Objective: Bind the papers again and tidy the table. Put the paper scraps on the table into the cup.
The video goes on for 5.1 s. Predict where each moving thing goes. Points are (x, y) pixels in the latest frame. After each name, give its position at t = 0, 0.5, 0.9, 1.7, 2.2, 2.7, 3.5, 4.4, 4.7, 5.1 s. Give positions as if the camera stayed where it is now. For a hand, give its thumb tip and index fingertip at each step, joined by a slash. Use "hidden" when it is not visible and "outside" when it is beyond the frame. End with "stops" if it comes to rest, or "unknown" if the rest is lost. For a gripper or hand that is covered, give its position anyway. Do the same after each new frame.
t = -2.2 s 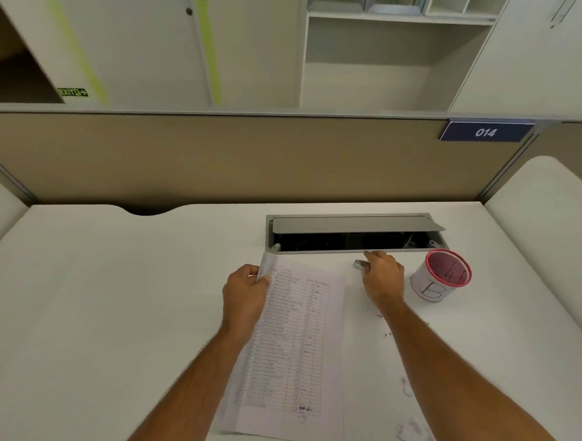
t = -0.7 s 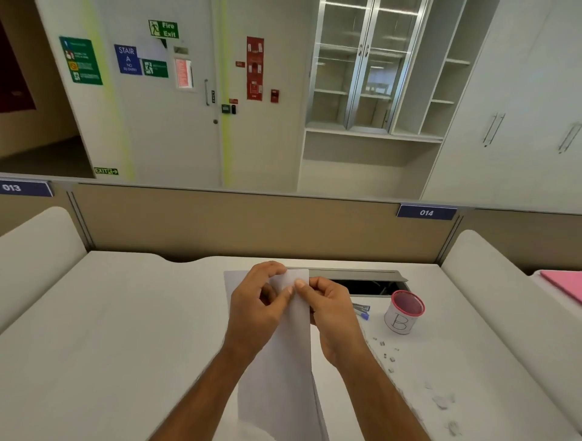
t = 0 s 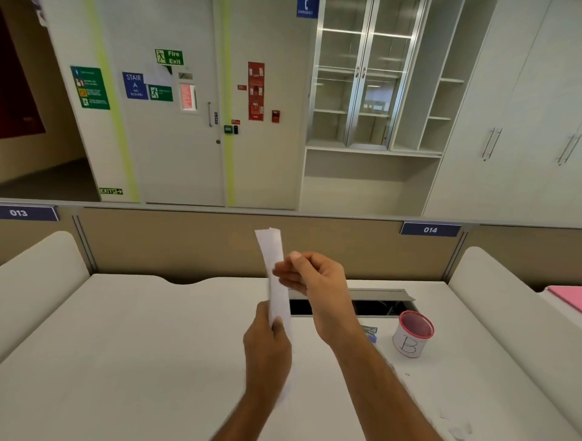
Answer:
stack of printed papers: (277, 291) (275, 271) (260, 295) (241, 317) (247, 319) (245, 314) stops
bunch of torn paper scraps: (457, 429) (457, 429) (457, 429) (457, 429) (457, 429) (457, 429) (457, 429) (457, 429) (457, 429) outside
left hand: (279, 315)/(277, 305) (252, 273)/(251, 261) (229, 315)/(226, 301) (217, 318)/(207, 306) (220, 322)/(214, 313) (224, 331)/(224, 323) (286, 372)/(286, 365) outside/(366, 413) outside/(384, 430) outside/(387, 426)
right hand: (297, 254)/(286, 264) (307, 269)/(311, 261) (291, 303)/(290, 296) (271, 321)/(267, 314) (277, 320)/(275, 317) (277, 319)/(277, 317) (324, 375)/(320, 372) (428, 420)/(416, 406) (484, 438)/(464, 411) (461, 431)/(446, 408)

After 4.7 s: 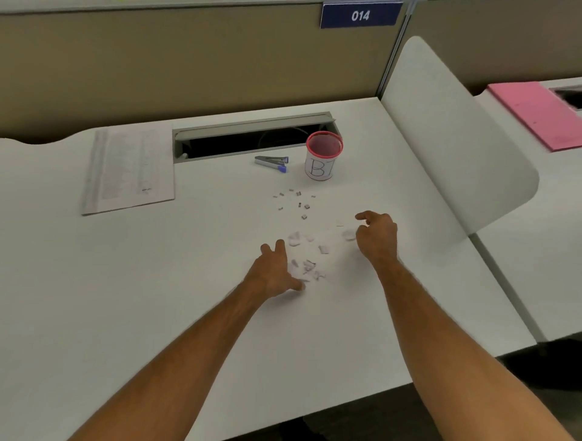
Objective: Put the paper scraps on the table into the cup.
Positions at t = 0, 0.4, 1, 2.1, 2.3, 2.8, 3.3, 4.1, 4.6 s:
bunch of torn paper scraps: (314, 255) (313, 254) (322, 248) (329, 249) (328, 248) (322, 244) (312, 242) (339, 153) (327, 138)
left hand: (308, 286)/(282, 246) (306, 273)/(284, 242) (313, 265)/(307, 238) (343, 301)/(313, 231) (338, 289)/(307, 227) (311, 235)/(290, 220) (284, 230)/(284, 221) (291, 177)/(289, 175) (291, 160)/(290, 157)
right hand: (368, 235)/(357, 218) (352, 233)/(344, 218) (342, 238)/(327, 229) (337, 250)/(337, 230) (338, 248)/(336, 230) (316, 261)/(320, 226) (312, 240)/(307, 240) (337, 159)/(335, 157) (324, 140)/(326, 136)

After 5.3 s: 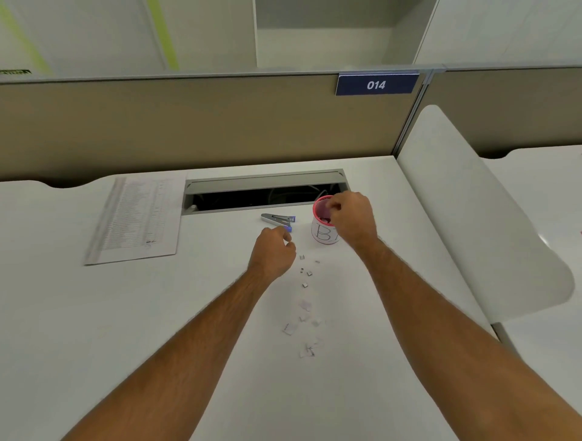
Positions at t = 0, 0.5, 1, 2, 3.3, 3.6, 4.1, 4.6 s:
bunch of torn paper scraps: (305, 329) (305, 329) (305, 330) (313, 326) (319, 263) (331, 213) hidden hidden
left hand: (289, 239)/(288, 235) (282, 301)/(283, 290) (287, 322)/(291, 310) (313, 333)/(293, 309) (266, 292)/(269, 292) (274, 269)/(280, 269) (273, 263)/(276, 262) (272, 299)/(279, 293)
right hand: (336, 208)/(330, 206) (315, 283)/(304, 272) (315, 313)/(296, 308) (326, 335)/(319, 312) (318, 268)/(322, 269) (335, 211)/(336, 210) (335, 203)/(334, 200) (314, 286)/(303, 285)

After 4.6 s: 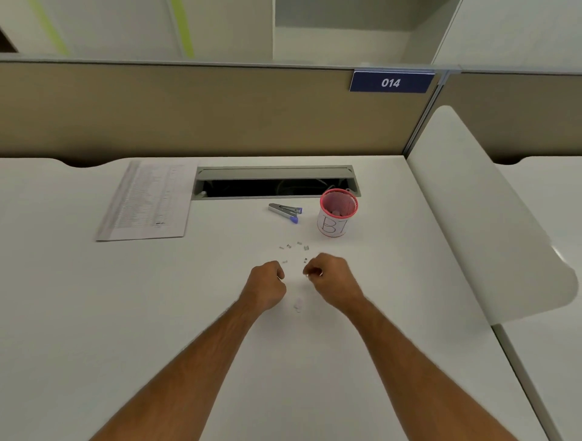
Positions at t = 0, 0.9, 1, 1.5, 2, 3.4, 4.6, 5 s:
small white paper scrap: (297, 306) (311, 288) (313, 286) (321, 275) (340, 210) hidden hidden hidden
left hand: (275, 285)/(281, 280) (277, 283)/(283, 276) (277, 283)/(283, 276) (278, 274)/(285, 269) (312, 306)/(312, 291) (290, 276)/(295, 272) (282, 268)/(290, 267) (297, 257)/(297, 255)
right hand: (316, 274)/(306, 273) (306, 300)/(298, 298) (305, 300)/(299, 299) (325, 280)/(320, 278) (345, 207)/(343, 207) (313, 301)/(310, 300) (325, 304)/(321, 306) (334, 246)/(331, 248)

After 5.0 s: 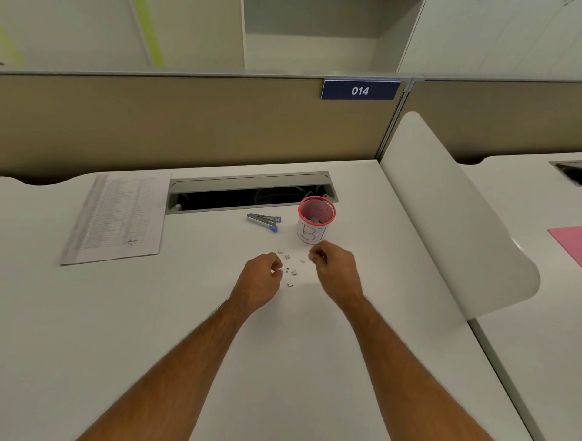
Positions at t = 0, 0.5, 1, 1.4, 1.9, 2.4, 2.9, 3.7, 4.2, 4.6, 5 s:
bunch of tiny stapled paper bits: (290, 267) (290, 267) (290, 267) (290, 267) (288, 274) (286, 272) (281, 270) (296, 247) (315, 211) (285, 263) (285, 263)
left hand: (278, 267)/(278, 264) (268, 246)/(269, 240) (254, 260)/(256, 245) (261, 267)/(264, 253) (275, 277)/(282, 264) (262, 279)/(264, 264) (253, 272)/(258, 255) (268, 266)/(273, 256) (277, 246)/(282, 237) (258, 252)/(264, 238) (272, 266)/(272, 242)
right hand: (315, 253)/(311, 255) (322, 205)/(321, 203) (307, 247)/(300, 241) (304, 265)/(299, 259) (295, 277)/(285, 265) (291, 281)/(287, 272) (282, 270)/(278, 267) (296, 251)/(293, 248) (316, 204)/(317, 203) (316, 200)/(315, 196) (292, 256)/(285, 244)

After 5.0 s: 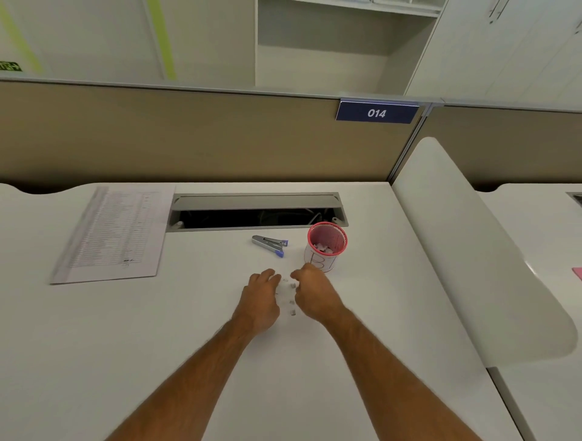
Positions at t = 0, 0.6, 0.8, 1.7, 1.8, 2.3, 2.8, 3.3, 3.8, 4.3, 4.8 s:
bunch of tiny stapled paper bits: (291, 295) (291, 306) (290, 306) (282, 300) (284, 299) (291, 294) (298, 290) (325, 247) hidden hidden hidden
left hand: (276, 296)/(278, 269) (277, 300)/(286, 296) (276, 304)/(284, 292) (254, 306)/(261, 288) (257, 304)/(264, 287) (259, 303)/(266, 290) (262, 298)/(270, 286) (282, 270)/(292, 261) (286, 259)/(294, 248) (272, 276)/(280, 263) (264, 304)/(273, 283)
right hand: (299, 287)/(291, 272) (299, 306)/(282, 299) (298, 309)/(292, 293) (281, 299)/(281, 295) (282, 299)/(282, 295) (286, 301)/(285, 295) (295, 295)/(296, 291) (326, 245)/(328, 239) (332, 230)/(331, 229) (304, 268)/(297, 265) (296, 309)/(290, 297)

